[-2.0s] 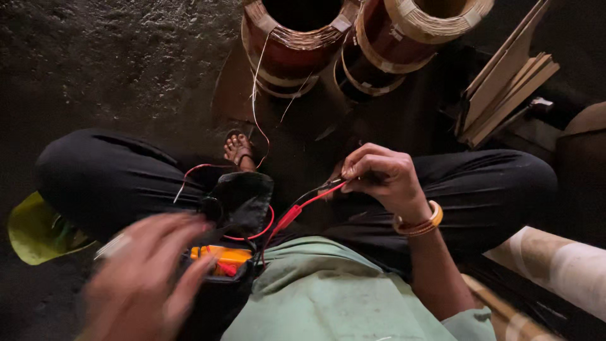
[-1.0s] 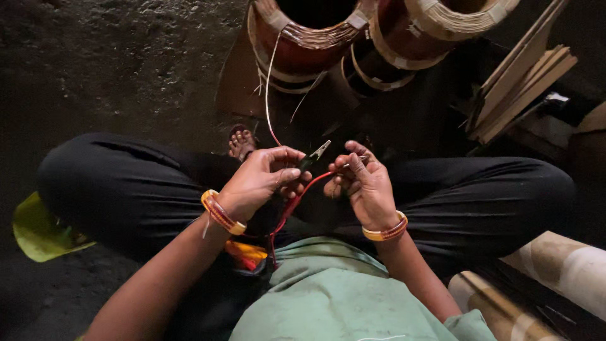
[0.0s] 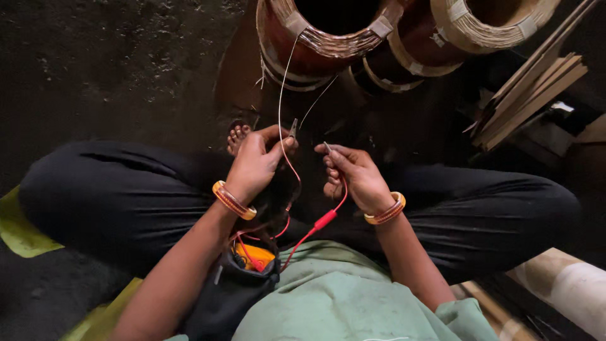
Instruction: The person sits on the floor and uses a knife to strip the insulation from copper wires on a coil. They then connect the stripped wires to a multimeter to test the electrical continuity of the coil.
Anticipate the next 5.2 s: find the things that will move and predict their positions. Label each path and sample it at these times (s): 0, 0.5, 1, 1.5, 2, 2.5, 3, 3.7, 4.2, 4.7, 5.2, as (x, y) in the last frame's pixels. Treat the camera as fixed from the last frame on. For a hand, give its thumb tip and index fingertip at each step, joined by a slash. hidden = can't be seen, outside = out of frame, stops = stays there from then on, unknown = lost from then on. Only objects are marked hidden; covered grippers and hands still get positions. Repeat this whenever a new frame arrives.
black multimeter pouch: (232, 296) (232, 296) (232, 296) (232, 296) (232, 296) (232, 296) (232, 296) (232, 296) (232, 296) (232, 296) (214, 302)
red test lead with alligator clip: (325, 220) (318, 198) (314, 189) (315, 188) (312, 186) (313, 187) (311, 188) (314, 193) (290, 185) stops
black test lead with alligator clip: (292, 135) (288, 128) (285, 123) (287, 125) (290, 128) (295, 130) (292, 126) (286, 120) (275, 90) stops
left hand: (293, 140)/(294, 146) (290, 133)/(292, 136) (288, 128)/(290, 133) (289, 131)/(292, 136) (289, 131)/(294, 136) (298, 131)/(291, 120) (296, 131)/(286, 115) (289, 137)/(286, 104) (254, 119)/(258, 96) (211, 292)/(185, 271) (169, 325)/(177, 292)
right hand: (333, 152)/(318, 150) (319, 137)/(310, 139) (317, 125)/(308, 127) (323, 121)/(315, 124) (322, 117)/(312, 116) (316, 130)/(299, 127) (305, 120)/(292, 119) (290, 124)/(285, 127) (286, 132)/(278, 113) (296, 221)/(294, 215) (283, 241)/(276, 235)

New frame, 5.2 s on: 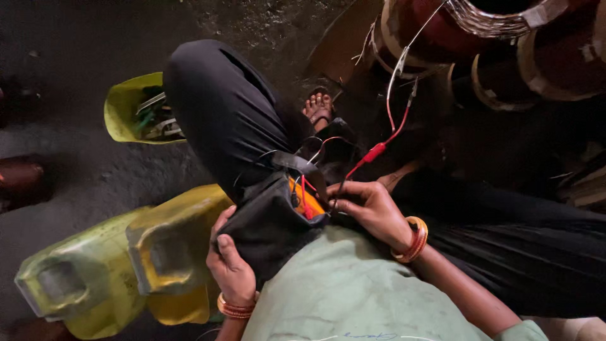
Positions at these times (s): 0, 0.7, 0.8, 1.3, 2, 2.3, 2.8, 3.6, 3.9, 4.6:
orange multimeter: (305, 202) (305, 206) (307, 203) (280, 233) (269, 227) (282, 206) (300, 215) (297, 203) (314, 199) (320, 186)
black multimeter pouch: (268, 227) (263, 224) (264, 221) (224, 242) (214, 247) (231, 231) (252, 228) (230, 232) (231, 239) (228, 239)
left hand: (221, 233)/(230, 210) (215, 237)/(212, 215) (214, 236)/(230, 213) (166, 261)/(192, 232) (154, 251)/(185, 227) (175, 242)/(200, 215) (203, 242)/(202, 221) (175, 232)/(187, 221) (180, 228)/(186, 217) (293, 234)/(235, 199)
right hand: (336, 204)/(330, 197) (315, 188)/(317, 163) (301, 175)/(301, 151) (312, 155)/(315, 145) (327, 188)/(323, 184) (302, 220)/(293, 180) (307, 229)/(289, 187) (331, 210)/(316, 162) (346, 202)/(333, 157) (356, 183)/(346, 152)

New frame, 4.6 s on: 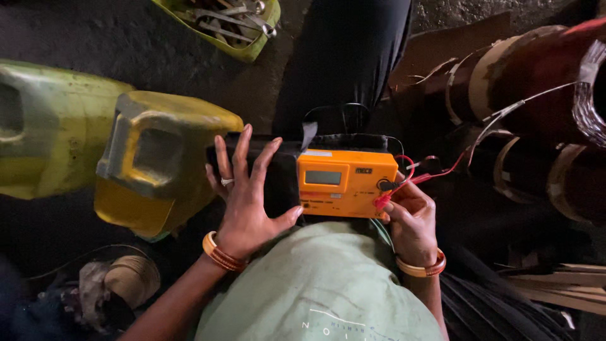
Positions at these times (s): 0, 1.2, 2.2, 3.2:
orange multimeter: (345, 184) (337, 184) (336, 183) (317, 192)
black multimeter pouch: (260, 180) (259, 175) (260, 172) (285, 163)
red test lead with alligator clip: (421, 177) (421, 177) (421, 177) (404, 188)
left hand: (305, 211)/(277, 144) (298, 210)/(277, 149) (298, 208)/(278, 146) (300, 199)/(311, 157)
right hand: (383, 203)/(384, 171) (373, 206)/(377, 171) (374, 202)/(376, 170) (464, 161)/(453, 151)

